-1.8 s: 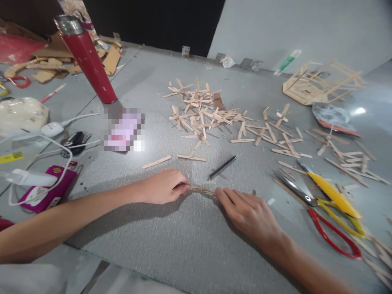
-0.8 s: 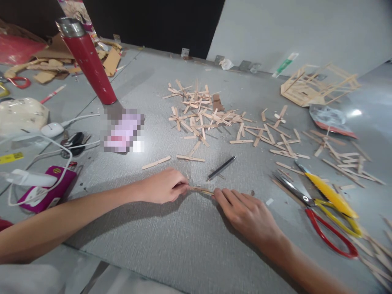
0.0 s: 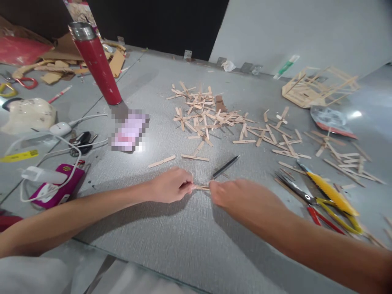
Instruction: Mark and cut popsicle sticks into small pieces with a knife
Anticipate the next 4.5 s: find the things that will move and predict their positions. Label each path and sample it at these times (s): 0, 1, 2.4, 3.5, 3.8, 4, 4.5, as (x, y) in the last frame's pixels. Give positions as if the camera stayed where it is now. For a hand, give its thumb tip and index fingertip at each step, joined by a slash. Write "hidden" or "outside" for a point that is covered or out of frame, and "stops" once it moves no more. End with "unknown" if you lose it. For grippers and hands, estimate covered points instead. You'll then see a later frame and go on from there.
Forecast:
right hand: (221, 190)/(223, 199) (222, 193)/(220, 196) (233, 194)/(227, 201) (232, 188)/(222, 190) (226, 188)/(222, 196) (228, 187)/(221, 193) (226, 186)/(221, 192)

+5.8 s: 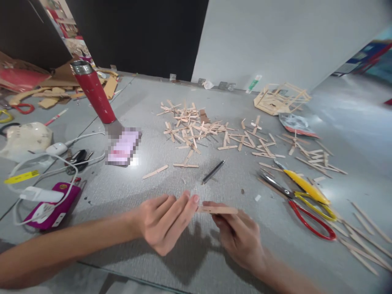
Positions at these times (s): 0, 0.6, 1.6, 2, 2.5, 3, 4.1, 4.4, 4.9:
wooden popsicle stick: (216, 210) (196, 192) (193, 172) (194, 173) (191, 173) (182, 193) (184, 201) (184, 197) (187, 199)
slim yellow-brown craft knife: (216, 214) (206, 204) (220, 189) (219, 189) (220, 190) (216, 184) (209, 197) (204, 193) (234, 174)
large yellow utility knife: (303, 183) (303, 183) (303, 183) (303, 183) (303, 183) (303, 183) (303, 183) (303, 183) (287, 169)
left hand: (184, 216)/(196, 210) (174, 201)/(186, 200) (189, 181)/(190, 178) (189, 184)/(186, 183) (189, 184)/(182, 188) (190, 202)/(184, 200) (187, 212)/(189, 191) (185, 210)/(187, 189) (184, 212)/(187, 201)
right hand: (220, 213)/(203, 212) (204, 202)/(206, 217) (214, 193)/(210, 193) (216, 192)/(212, 192) (220, 193)/(212, 187) (220, 193)/(211, 177) (213, 203)/(206, 204) (214, 198)/(202, 193) (279, 171)/(273, 172)

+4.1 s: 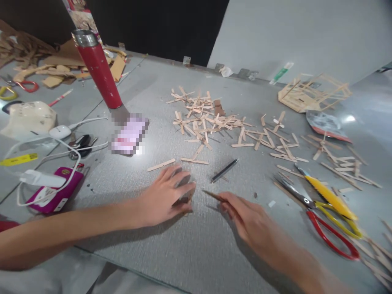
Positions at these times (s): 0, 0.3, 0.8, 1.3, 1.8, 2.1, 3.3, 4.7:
slim yellow-brown craft knife: (219, 198) (214, 193) (251, 176) stops
large yellow utility knife: (325, 193) (325, 193) (310, 173) (343, 174) (273, 196) (263, 195) (247, 209) (251, 228)
left hand: (192, 210)/(196, 188) (191, 208)/(194, 187) (190, 210)/(194, 198) (187, 215)/(198, 206) (188, 213)/(195, 207) (198, 214)/(190, 184) (185, 211)/(201, 190) (190, 210)/(204, 193)
right hand: (223, 205)/(214, 204) (224, 199)/(210, 192) (304, 176)/(294, 176) (337, 172)/(347, 173) (260, 190)/(239, 188) (222, 192)/(223, 189) (209, 194)/(202, 198) (209, 198)/(209, 211)

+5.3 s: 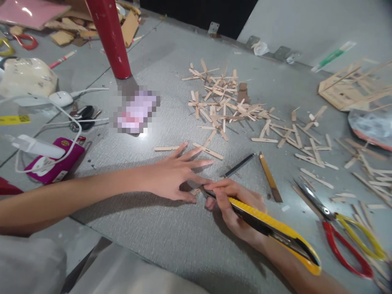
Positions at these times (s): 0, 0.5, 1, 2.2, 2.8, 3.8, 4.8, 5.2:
slim yellow-brown craft knife: (270, 176) (270, 176) (270, 176) (270, 176) (269, 172) (242, 197) (212, 190) (212, 190)
large yellow utility knife: (265, 224) (266, 220) (264, 228) (300, 184) (290, 179) stops
left hand: (194, 201)/(212, 187) (194, 201)/(210, 187) (194, 199)/(210, 186) (202, 208)/(207, 175) (196, 183)/(196, 176) (198, 204)/(205, 173) stops
right hand: (217, 190)/(215, 204) (217, 187)/(210, 198) (217, 191)/(212, 203) (303, 166)/(287, 167) (272, 176)/(262, 176) (241, 200)/(238, 208) (237, 201)/(221, 198) (236, 203)/(220, 201)

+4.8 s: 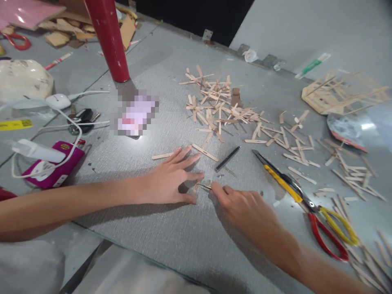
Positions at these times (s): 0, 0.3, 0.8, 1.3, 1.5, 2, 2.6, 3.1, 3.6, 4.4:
right hand: (234, 199)/(219, 197) (233, 201)/(218, 200) (225, 195)/(215, 198) unknown

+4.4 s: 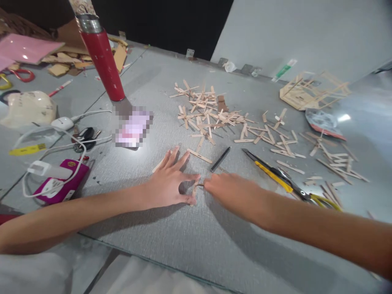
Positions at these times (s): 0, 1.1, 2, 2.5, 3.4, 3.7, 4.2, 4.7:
wooden popsicle stick: (195, 190) (199, 176) (208, 174) (208, 174) (198, 176) stops
slim yellow-brown craft knife: (204, 185) (221, 184) (217, 183) (217, 183) (223, 194) (207, 193) stops
left hand: (195, 206)/(199, 180) (187, 176)/(185, 182) (195, 184)/(199, 186) (196, 184)/(198, 188) (191, 182)/(187, 190) stops
right hand: (222, 191)/(213, 198) (227, 190)/(219, 184) (222, 188)/(217, 183) (222, 188)/(216, 183) (220, 197)/(214, 185) (213, 202)/(202, 184) (213, 201)/(201, 191) (214, 202)/(201, 191)

